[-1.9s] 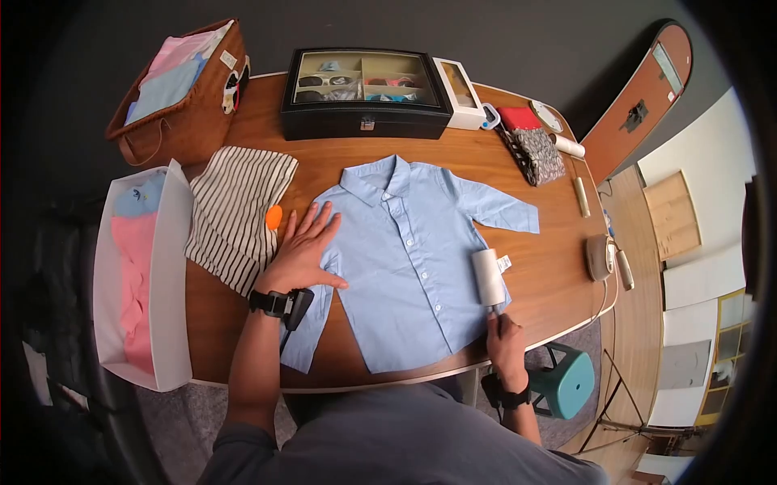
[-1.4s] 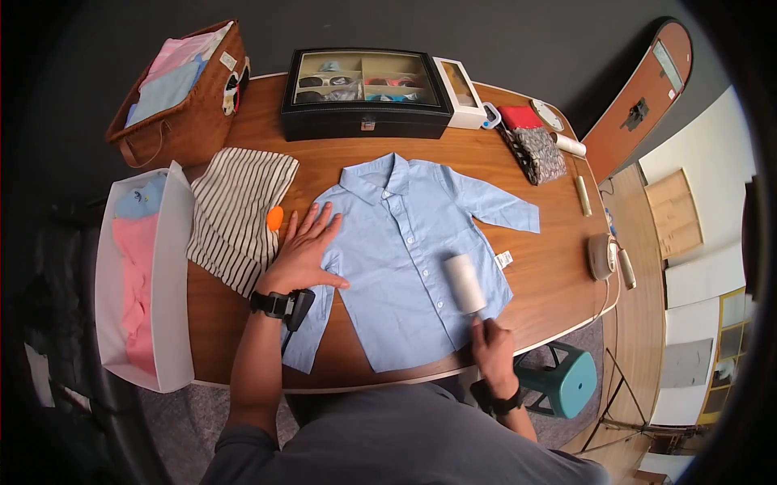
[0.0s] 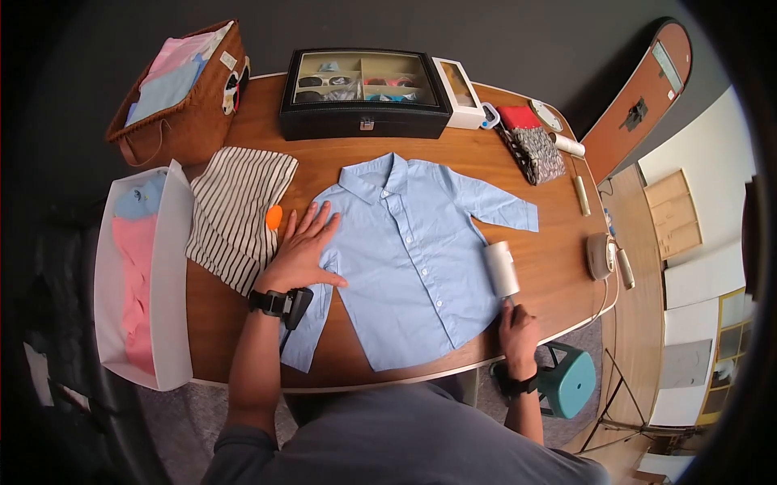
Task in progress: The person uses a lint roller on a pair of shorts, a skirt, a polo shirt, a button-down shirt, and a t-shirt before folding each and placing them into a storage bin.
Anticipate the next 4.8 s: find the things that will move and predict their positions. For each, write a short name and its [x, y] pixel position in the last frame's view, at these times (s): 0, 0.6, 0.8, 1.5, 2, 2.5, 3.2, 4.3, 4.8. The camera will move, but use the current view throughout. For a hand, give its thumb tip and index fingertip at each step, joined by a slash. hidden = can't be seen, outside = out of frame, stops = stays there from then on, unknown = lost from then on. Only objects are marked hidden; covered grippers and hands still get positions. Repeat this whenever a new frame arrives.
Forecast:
lint roller with gray handle: [504, 281] [407, 283] [458, 221] [426, 206] [484, 209] [528, 215] [528, 223] stops
right hand: [505, 304]/[511, 319] [426, 299]/[447, 307] [464, 247]/[476, 263] [436, 232]/[449, 245] [489, 231]/[497, 247] [524, 239]/[528, 257] stops

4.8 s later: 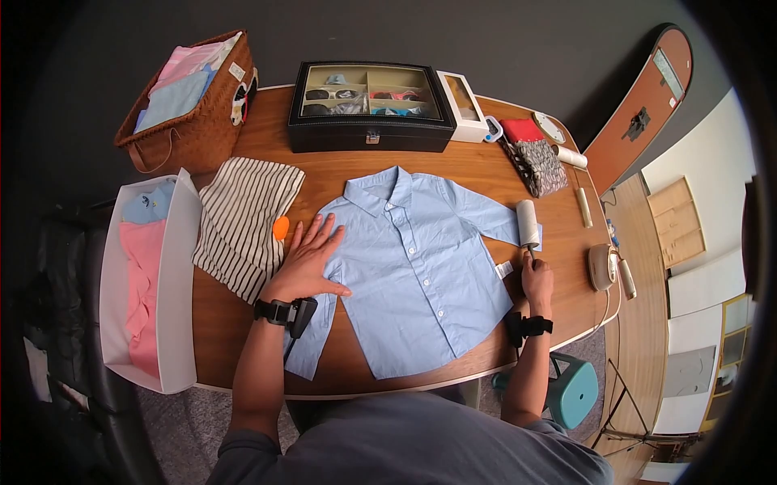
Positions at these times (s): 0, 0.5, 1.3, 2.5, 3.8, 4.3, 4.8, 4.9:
lint roller with gray handle: [528, 235] [561, 248] [555, 249] stops
light blue button-down shirt: [414, 271] [415, 272] [413, 273] [432, 284] [440, 266] [423, 273] [421, 247] [420, 249]
right hand: [527, 252]/[530, 268] [553, 264]/[556, 276] [440, 308]/[453, 295] [458, 370]/[453, 365] [566, 182]/[559, 186] [453, 309]/[470, 267] [454, 287]/[483, 248] [445, 311]/[472, 268]

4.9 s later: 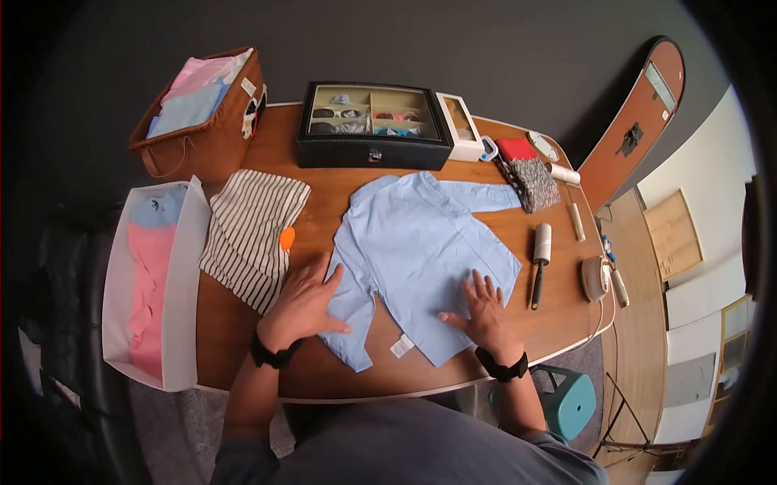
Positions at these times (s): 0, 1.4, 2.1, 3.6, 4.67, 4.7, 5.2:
lint roller with gray handle: [541, 257] [541, 257] [494, 215] [526, 218] [396, 239] [389, 240] [394, 228]
light blue button-down shirt: [419, 259] [427, 269] [419, 277] hidden [412, 279] [407, 280] [409, 273]
left hand: [344, 331]/[337, 263] [352, 316]/[357, 256] [357, 283]/[352, 240] unknown
right hand: [442, 319]/[468, 279] [430, 345]/[458, 307] [497, 252]/[501, 256] [522, 239]/[526, 252] [417, 273]/[434, 277] [410, 275]/[427, 279] [415, 264]/[431, 267]

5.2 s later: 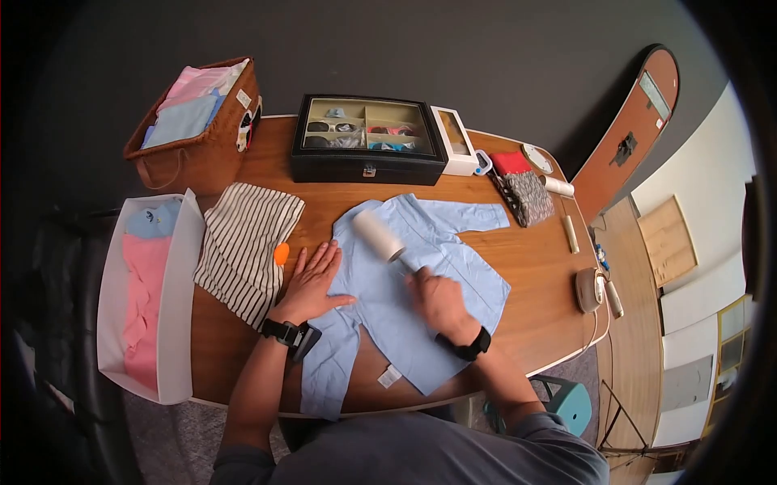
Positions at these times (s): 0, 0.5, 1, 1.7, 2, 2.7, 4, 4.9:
lint roller with gray handle: [388, 246] [416, 240] [470, 247] [502, 277] [383, 322] [442, 313] [528, 323] [425, 357]
right hand: [409, 280]/[425, 283] [427, 278]/[441, 284] [469, 278]/[479, 291] [496, 309]/[503, 322] [404, 358]/[420, 362] [448, 355]/[460, 363] [521, 352]/[522, 368] [443, 388]/[457, 390]

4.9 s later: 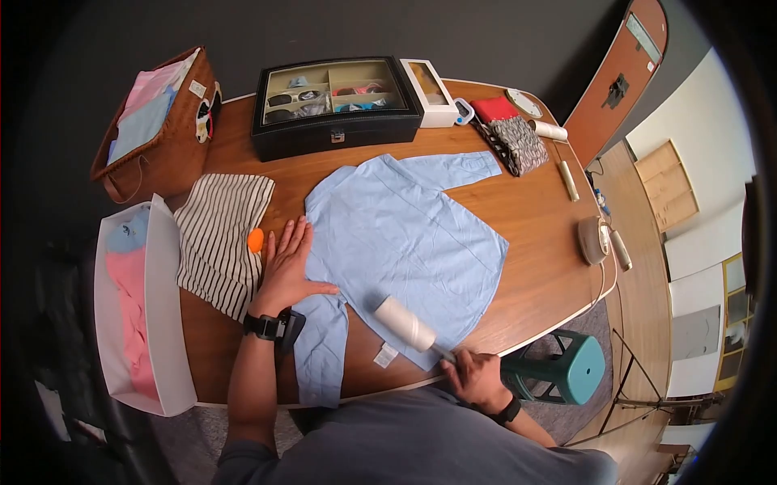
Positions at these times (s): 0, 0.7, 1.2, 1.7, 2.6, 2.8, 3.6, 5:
lint roller with gray handle: [418, 335] [375, 252] [363, 236] [320, 366] [363, 261] [348, 335] [518, 192] [510, 198]
light blue button-down shirt: hidden [399, 252] [392, 241] [384, 251] [392, 248] [391, 253] [395, 253] [418, 257]
right hand: [443, 363]/[459, 363] [407, 288]/[430, 294] [388, 268]/[410, 270] [369, 368]/[376, 356] [392, 294]/[417, 291] [391, 351]/[409, 337] [519, 219]/[529, 231] [467, 154]/[465, 147]

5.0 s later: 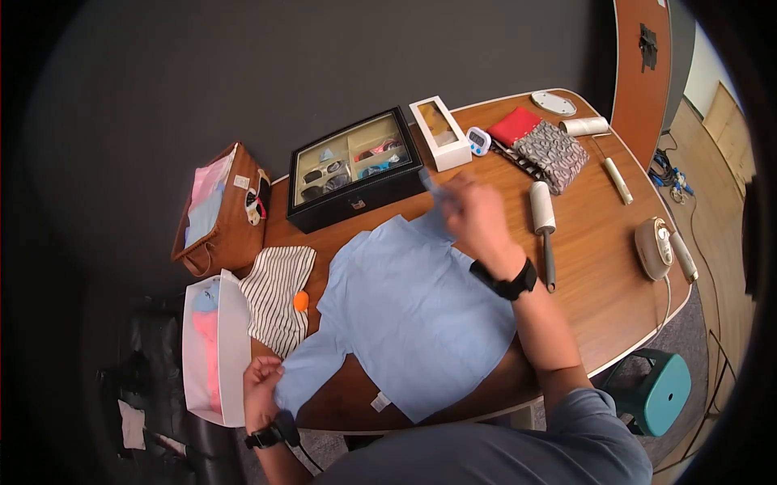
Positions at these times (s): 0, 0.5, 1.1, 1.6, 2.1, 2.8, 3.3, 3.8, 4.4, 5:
light blue button-down shirt: [413, 313] [418, 317] [420, 316] [418, 317] [418, 320] [403, 327] [401, 327] [400, 322] [392, 326] [389, 345]
left hand: [282, 369]/[275, 365] [300, 310]/[298, 301] [388, 280]/[378, 263] [381, 289]/[372, 288] [386, 289]/[377, 280] [356, 323]/[347, 317] [363, 310]/[350, 308] [359, 293]/[349, 290] [364, 382]/[358, 352] [362, 436]/[372, 409]
right hand: [446, 203]/[444, 196] [455, 206]/[458, 206] [441, 252]/[441, 248] [449, 268]/[451, 256] [445, 262]/[443, 243] [417, 303]/[416, 288] [401, 272]/[396, 262] [402, 266]/[398, 255] [449, 288]/[449, 274] [483, 397]/[479, 375]

